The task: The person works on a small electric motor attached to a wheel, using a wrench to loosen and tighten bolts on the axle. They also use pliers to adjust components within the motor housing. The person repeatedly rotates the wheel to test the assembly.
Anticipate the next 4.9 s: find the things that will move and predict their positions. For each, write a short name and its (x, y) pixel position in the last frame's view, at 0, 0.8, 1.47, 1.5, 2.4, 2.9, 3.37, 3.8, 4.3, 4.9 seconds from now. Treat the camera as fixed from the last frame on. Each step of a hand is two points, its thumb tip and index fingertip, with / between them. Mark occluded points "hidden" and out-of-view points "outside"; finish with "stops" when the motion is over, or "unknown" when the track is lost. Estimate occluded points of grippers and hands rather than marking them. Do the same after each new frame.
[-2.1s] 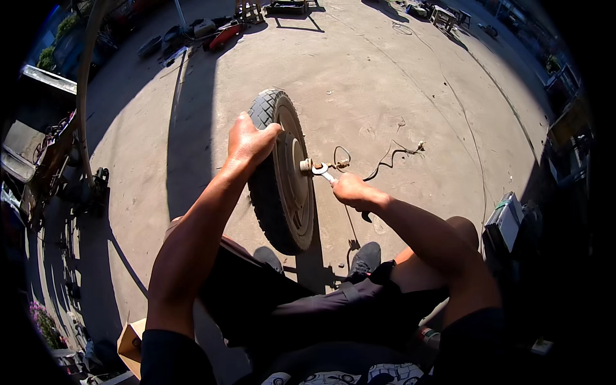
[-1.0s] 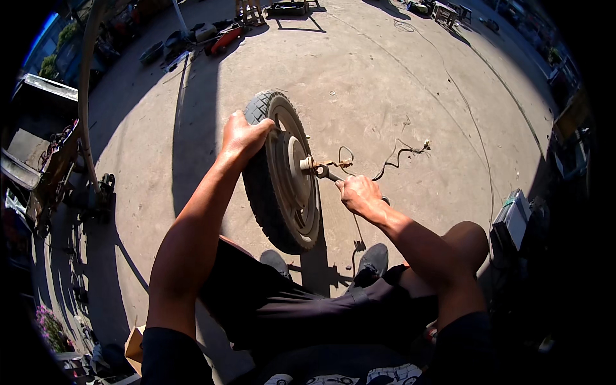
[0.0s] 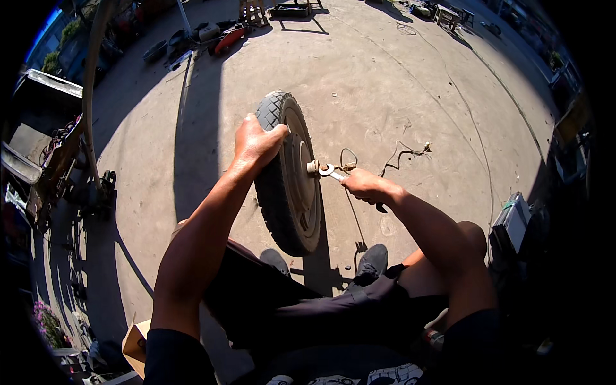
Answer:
hub motor wheel with black tire: (290, 173) (289, 173) (284, 171) (288, 171) (290, 173) (266, 177) (253, 197) (254, 201) (258, 194) (238, 195)
steel open-end wrench: (350, 185) (349, 190) (343, 192) (346, 193) (339, 194) (324, 208) (311, 214) (309, 217) (315, 216) (340, 209)
left hand: (279, 129)/(263, 127) (273, 126)/(260, 130) (271, 122)/(261, 125) (272, 123)/(263, 124) (270, 125)/(260, 128) (225, 140)/(219, 140) (203, 175)/(205, 183) (205, 185)/(209, 189) (230, 157)/(214, 157) (305, 111)/(284, 98)
right hand: (341, 180)/(355, 191) (341, 186)/(350, 193) (338, 188)/(348, 196) (339, 188)/(349, 196) (333, 187)/(341, 199) (318, 211)/(328, 214) (303, 217)/(315, 221) (301, 221)/(311, 222) (311, 224)/(321, 224) (335, 217)/(349, 216)

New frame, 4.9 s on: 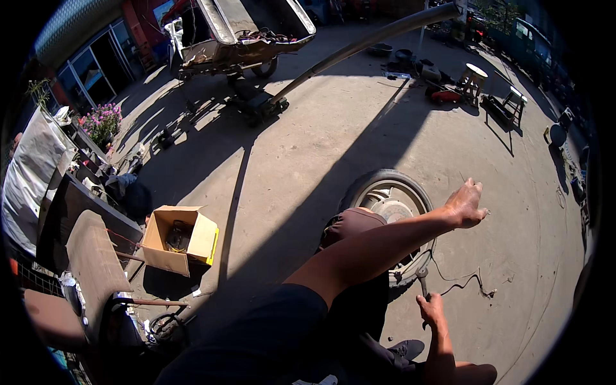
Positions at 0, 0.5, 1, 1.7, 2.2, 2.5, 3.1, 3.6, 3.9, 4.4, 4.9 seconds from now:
steel open-end wrench: (426, 295) (423, 296) (426, 297) (465, 287) (461, 286) (462, 287) (469, 298) stops
open cardboard box: (180, 239) (180, 239) (180, 239) (174, 241) (194, 255) (208, 267) stops
left hand: (483, 213)/(475, 192) (493, 209)/(490, 188) (500, 188)/(492, 171) (209, 238)/(189, 234) (228, 282)/(219, 275) (239, 301)/(229, 293) (246, 261)/(249, 262) (248, 264)/(247, 260) (240, 266)/(244, 264) (236, 270)/(239, 270) (226, 268)/(227, 273)
right hand: (418, 298)/(426, 306) (414, 298)/(421, 304) (418, 299)/(426, 305) (461, 292)/(470, 298) (456, 289)/(464, 295) (457, 289)/(465, 296) (462, 298)/(469, 305) stops

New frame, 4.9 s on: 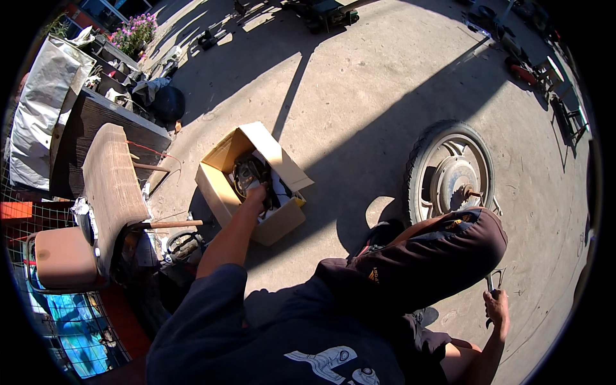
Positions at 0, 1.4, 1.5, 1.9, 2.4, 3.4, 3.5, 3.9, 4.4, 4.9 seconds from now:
steel open-end wrench: (493, 295) (477, 270) (472, 262) (465, 240) (467, 231) (471, 221) (471, 221) (475, 214) stops
yellow and black pliers: hidden (457, 128) (455, 146) (453, 170) (461, 173) stops
left hand: (267, 181)/(267, 187) (448, 114)/(439, 122) (457, 136)/(446, 137) (459, 168)/(446, 166) (464, 171)/(450, 164) (455, 173)/(447, 160) (454, 171)/(447, 159) (454, 171)/(447, 159) (451, 169)/(446, 163) (451, 170)/(446, 164)
right hand: (487, 292)/(489, 303) (471, 274)/(473, 283) (469, 263)/(469, 273) (463, 243)/(462, 250) (465, 235)/(464, 236) (468, 225)/(465, 224) (467, 224)/(465, 223) (471, 216)/(469, 216) (469, 214)/(468, 215) (469, 208)/(467, 210)

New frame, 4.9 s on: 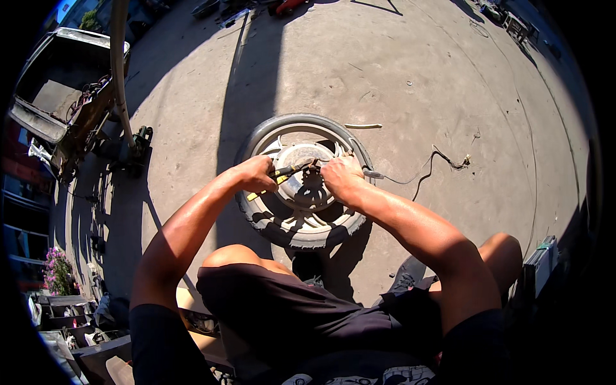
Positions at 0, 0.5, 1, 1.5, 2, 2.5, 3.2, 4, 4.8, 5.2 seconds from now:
steel open-end wrench: (346, 168) (347, 176) (349, 173) (350, 178) (351, 181) (349, 182) (350, 180) (348, 176) (351, 172) (340, 182)
right hand: (331, 178)/(333, 180) (336, 181)/(338, 183) (345, 178)/(346, 178) (345, 183)/(346, 180) (346, 184)/(346, 183) (344, 186)/(344, 184) (346, 185)/(345, 184) (341, 182)/(342, 181) (340, 181)/(341, 179) (331, 181)/(338, 187)

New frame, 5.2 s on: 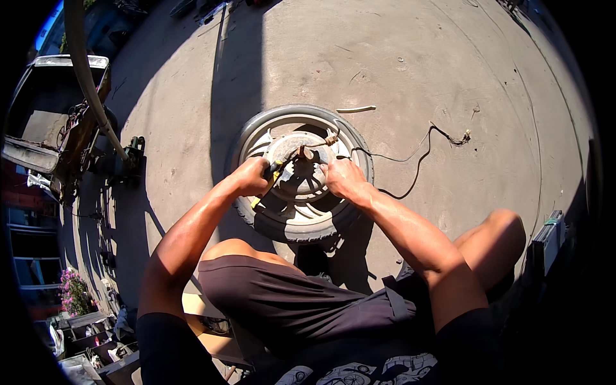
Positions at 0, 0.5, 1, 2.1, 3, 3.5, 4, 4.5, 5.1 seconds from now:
steel open-end wrench: (334, 172) (340, 160) (337, 157) (343, 183) (340, 180) (338, 177) (342, 167) (344, 174) (345, 169)
left hand: (261, 184)/(264, 181) (260, 183)/(263, 179) (263, 183)/(265, 177) (268, 194)/(268, 188) stops
right hand: (325, 172)/(333, 177) (332, 169)/(331, 167) (327, 167)/(328, 164) (328, 180)/(335, 185) (330, 180)/(331, 182) (330, 179)/(330, 179) (333, 171)/(334, 171) stops

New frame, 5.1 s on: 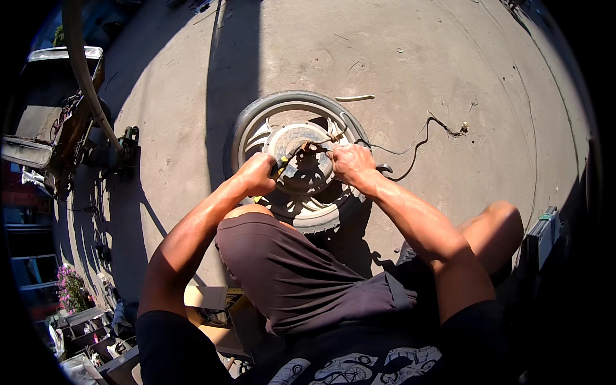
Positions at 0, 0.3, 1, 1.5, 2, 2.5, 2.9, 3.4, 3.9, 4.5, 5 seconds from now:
steel open-end wrench: (346, 158) (346, 157) (346, 153) (347, 164) (346, 157) (343, 165) (338, 167) (336, 171) (331, 173) (334, 169) (327, 176)
yellow and black pliers: (282, 166) (282, 168) (280, 168) (279, 166) (280, 166) (281, 169) (282, 169) (286, 173) stops
left hand: (269, 181)/(271, 177) (267, 181)/(270, 177) (271, 179)/(265, 177) (265, 176)/(265, 173) (271, 176)/(265, 175) (271, 178)/(270, 175) (275, 180)/(272, 176) (277, 187)/(277, 182) (280, 185)/(280, 178) stops
right hand: (337, 163)/(335, 162) (334, 161)/(336, 160) (332, 157)/(338, 158) (337, 159)/(343, 162) (329, 156)/(341, 160) (330, 158)/(341, 167) (328, 158)/(337, 168) (328, 165)/(337, 172) (324, 167)/(333, 176) (325, 161)/(335, 170) (322, 164)/(324, 174)

